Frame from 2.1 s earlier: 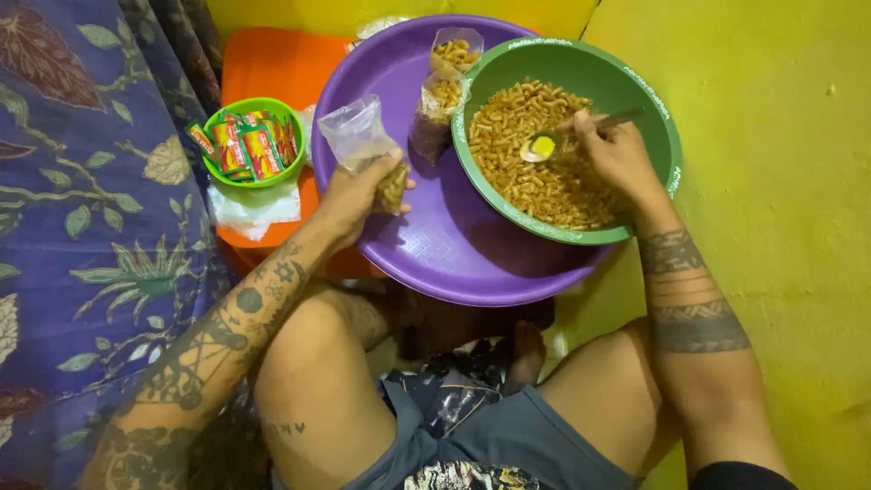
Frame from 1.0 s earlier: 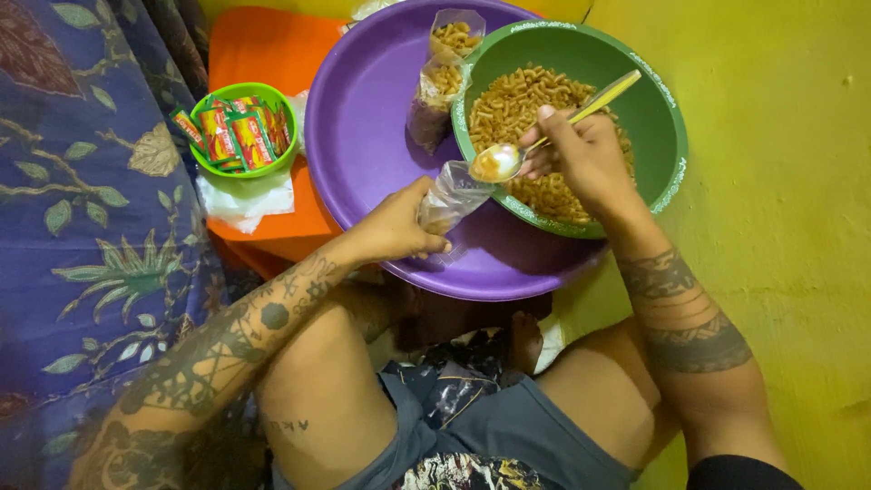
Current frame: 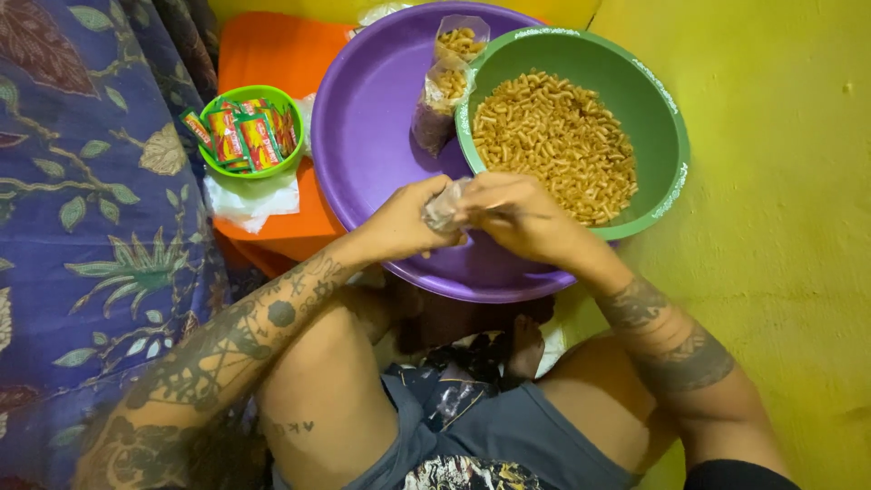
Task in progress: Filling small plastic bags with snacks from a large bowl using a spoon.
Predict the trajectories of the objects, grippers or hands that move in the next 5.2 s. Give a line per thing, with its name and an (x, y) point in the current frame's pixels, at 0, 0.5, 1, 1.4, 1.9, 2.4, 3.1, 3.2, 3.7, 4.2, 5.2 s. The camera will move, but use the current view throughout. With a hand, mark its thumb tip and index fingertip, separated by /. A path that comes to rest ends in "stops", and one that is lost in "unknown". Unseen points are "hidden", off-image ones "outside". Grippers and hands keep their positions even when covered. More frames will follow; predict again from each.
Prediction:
metal spoon: (476, 208) (479, 200) (488, 194) (516, 178) (514, 179) (503, 190) (489, 203) (495, 197) (500, 200) (501, 199) (500, 189)
right hand: (461, 216)/(450, 215) (474, 202)/(459, 200) (474, 200)/(457, 197) (502, 185)/(489, 177) (501, 188)/(488, 179) (493, 197)/(479, 190) (483, 208)/(468, 204) (486, 203)/(474, 198) (490, 208)/(477, 205) (494, 202)/(480, 206) (492, 194)/(469, 188)

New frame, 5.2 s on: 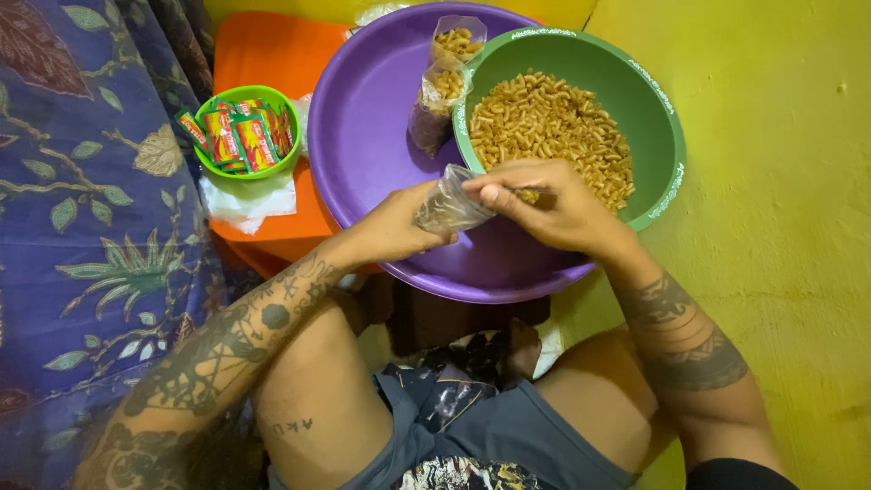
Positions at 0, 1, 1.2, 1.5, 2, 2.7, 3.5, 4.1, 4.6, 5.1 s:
small clear plastic snack bag: (450, 203) (447, 185) (448, 187) (449, 195) (443, 208) (441, 205) (443, 195) (442, 213) stops
metal spoon: (495, 189) (589, 125) (586, 127) (583, 123) (489, 187) (483, 205) (504, 191) (485, 208) stops
left hand: (452, 245)/(454, 208) (442, 224)/(445, 200) (442, 227)/(450, 196) (443, 233)/(448, 204) (447, 245)/(452, 217) (460, 245)/(462, 207) (446, 239)/(450, 211) (447, 237)/(452, 211) (450, 224)/(444, 209) (454, 222)/(454, 204)
right hand: (488, 194)/(464, 188) (602, 111)/(579, 120) (601, 110)/(580, 126) (604, 101)/(576, 120) (489, 183)/(469, 193) (478, 208)/(457, 204) (486, 195)/(475, 186) (472, 208)/(462, 214) stops

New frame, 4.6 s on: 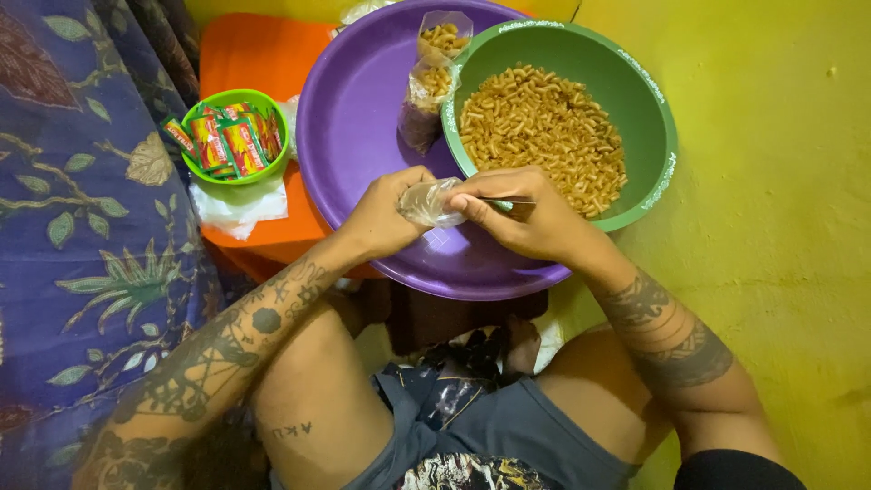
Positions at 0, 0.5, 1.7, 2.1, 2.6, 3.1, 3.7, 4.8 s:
small clear plastic snack bag: (430, 203) (435, 204) (444, 179) (443, 184) (445, 189) (446, 183) (441, 182) (451, 182)
metal spoon: (476, 199) (479, 201) (506, 156) (493, 166) (489, 170) (500, 167) (489, 176) (506, 167)
left hand: (440, 219)/(434, 204) (444, 216)/(444, 198) (445, 202)/(440, 179) (444, 205)/(442, 176) (437, 206)/(444, 173) (440, 200)/(442, 169) (443, 198)/(445, 165) (455, 213)/(456, 171)
right hand: (461, 201)/(442, 204) (460, 200)/(446, 206) (488, 155)/(480, 156) (480, 167)/(470, 164) (474, 172)/(464, 170) (487, 167)/(477, 162) (473, 181)/(461, 173) (491, 166)/(479, 163)

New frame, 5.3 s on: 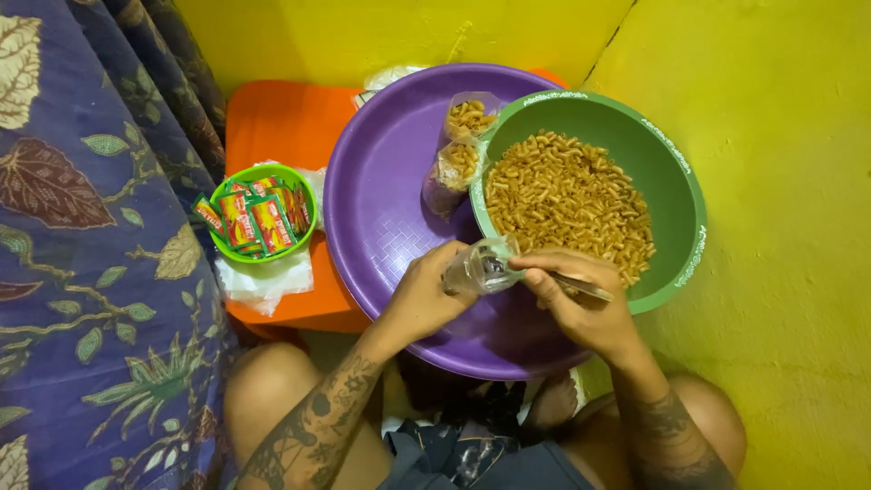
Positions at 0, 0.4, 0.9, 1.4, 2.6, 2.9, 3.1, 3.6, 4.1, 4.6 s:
small clear plastic snack bag: (480, 268) (487, 275) (482, 259) (450, 229) (467, 246) (479, 258) (479, 264) (484, 276) stops
metal spoon: (543, 274) (545, 275) (576, 255) (589, 229) (620, 221) (613, 230) (594, 240) (538, 277) (542, 283) (541, 284)
left hand: (476, 291)/(478, 261) (487, 316)/(488, 270) (473, 294)/(474, 256) (461, 258)/(446, 230) (468, 278)/(460, 250) (474, 288)/(469, 261) (475, 289)/(471, 264) (468, 303)/(480, 268) (472, 306)/(482, 259) (468, 300)/(483, 260)
right hand: (526, 275)/(513, 267) (532, 274)/(516, 268) (564, 247)/(546, 236) (584, 225)/(579, 230) (628, 207)/(609, 214) (620, 214)/(601, 222) (594, 222)/(575, 235) (521, 273)/(510, 267) (519, 277)/(504, 272) (513, 286)/(504, 284)

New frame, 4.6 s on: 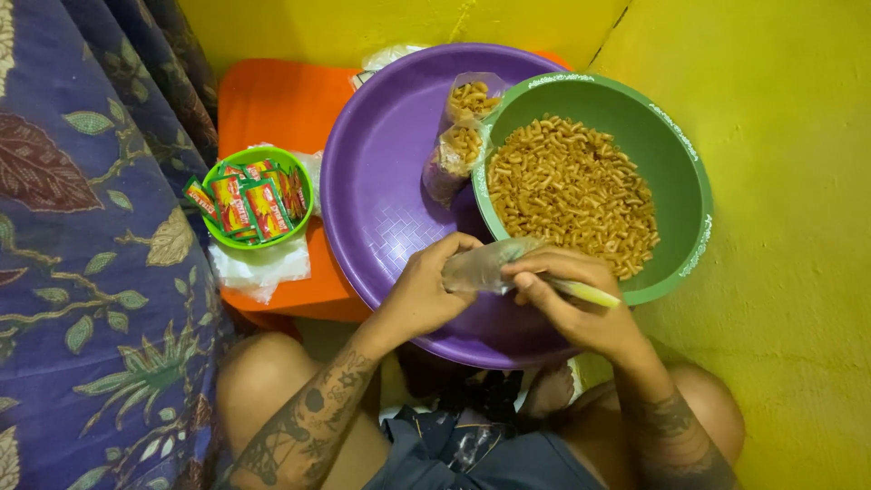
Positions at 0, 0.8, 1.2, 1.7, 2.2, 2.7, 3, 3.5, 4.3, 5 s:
small clear plastic snack bag: (483, 267) (483, 267) (470, 246) (474, 247) (474, 246) (472, 246) (474, 250) (474, 249) (475, 252) (473, 244)
metal spoon: (544, 278) (555, 268) (518, 248) (538, 235) (545, 243) (549, 239) (517, 254) (524, 253) (519, 261) (552, 244)
left hand: (468, 293)/(484, 252) (473, 286)/(481, 251) (474, 269)/(476, 235) (474, 271)/(473, 238) (470, 268)/(470, 238) (471, 267)/(469, 240) (472, 270)/(473, 242) (475, 266)/(475, 239) (477, 270)/(476, 236) (470, 259)/(468, 233)
right hand: (516, 280)/(506, 278) (536, 262)/(518, 250) (498, 240)/(492, 242) (518, 233)/(505, 229) (522, 239)/(509, 231) (526, 238)/(513, 227) (498, 257)/(493, 254) (503, 254)/(497, 252) (500, 263)/(492, 262) (531, 238)/(514, 231)

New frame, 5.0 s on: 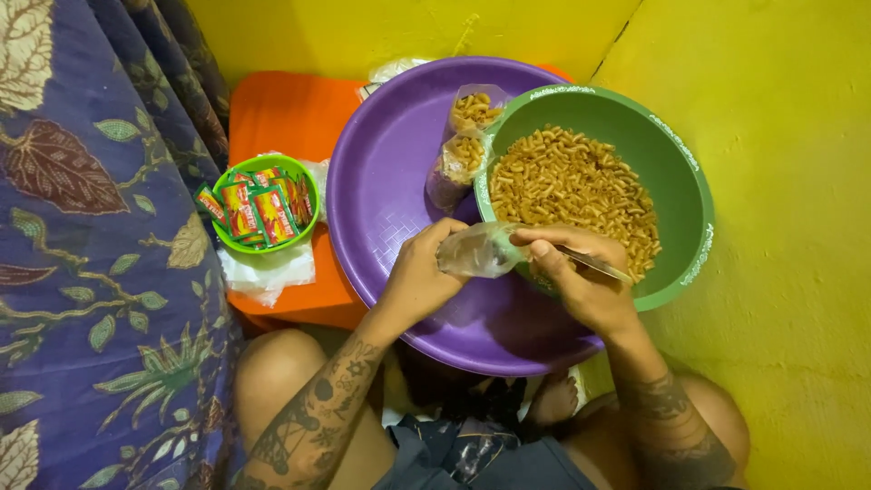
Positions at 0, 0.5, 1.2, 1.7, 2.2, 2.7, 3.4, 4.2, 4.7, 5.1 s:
small clear plastic snack bag: (478, 250) (478, 257) (477, 255) (429, 214) (406, 208) (451, 231) (479, 271) (488, 271) (485, 259) (484, 252)
metal spoon: (555, 250) (520, 274) (553, 269) (624, 201) (604, 209) (628, 212) (539, 285) (546, 283) (550, 278) (556, 264)
left hand: (475, 265)/(473, 239) (478, 270)/(475, 245) (470, 282)/(474, 239) (464, 244)/(448, 215) (448, 230)/(431, 207) (462, 261)/(450, 232) (477, 302)/(486, 261) (486, 306)/(496, 257) (480, 295)/(489, 258) (488, 286)/(485, 250)
right hand: (534, 244)/(518, 237) (499, 266)/(483, 274) (537, 259)/(504, 243) (630, 183)/(600, 187) (593, 201)/(588, 210) (623, 198)/(605, 205) (508, 280)/(500, 276) (510, 280)/(500, 271) (518, 271)/(506, 265) (524, 261)/(511, 255)

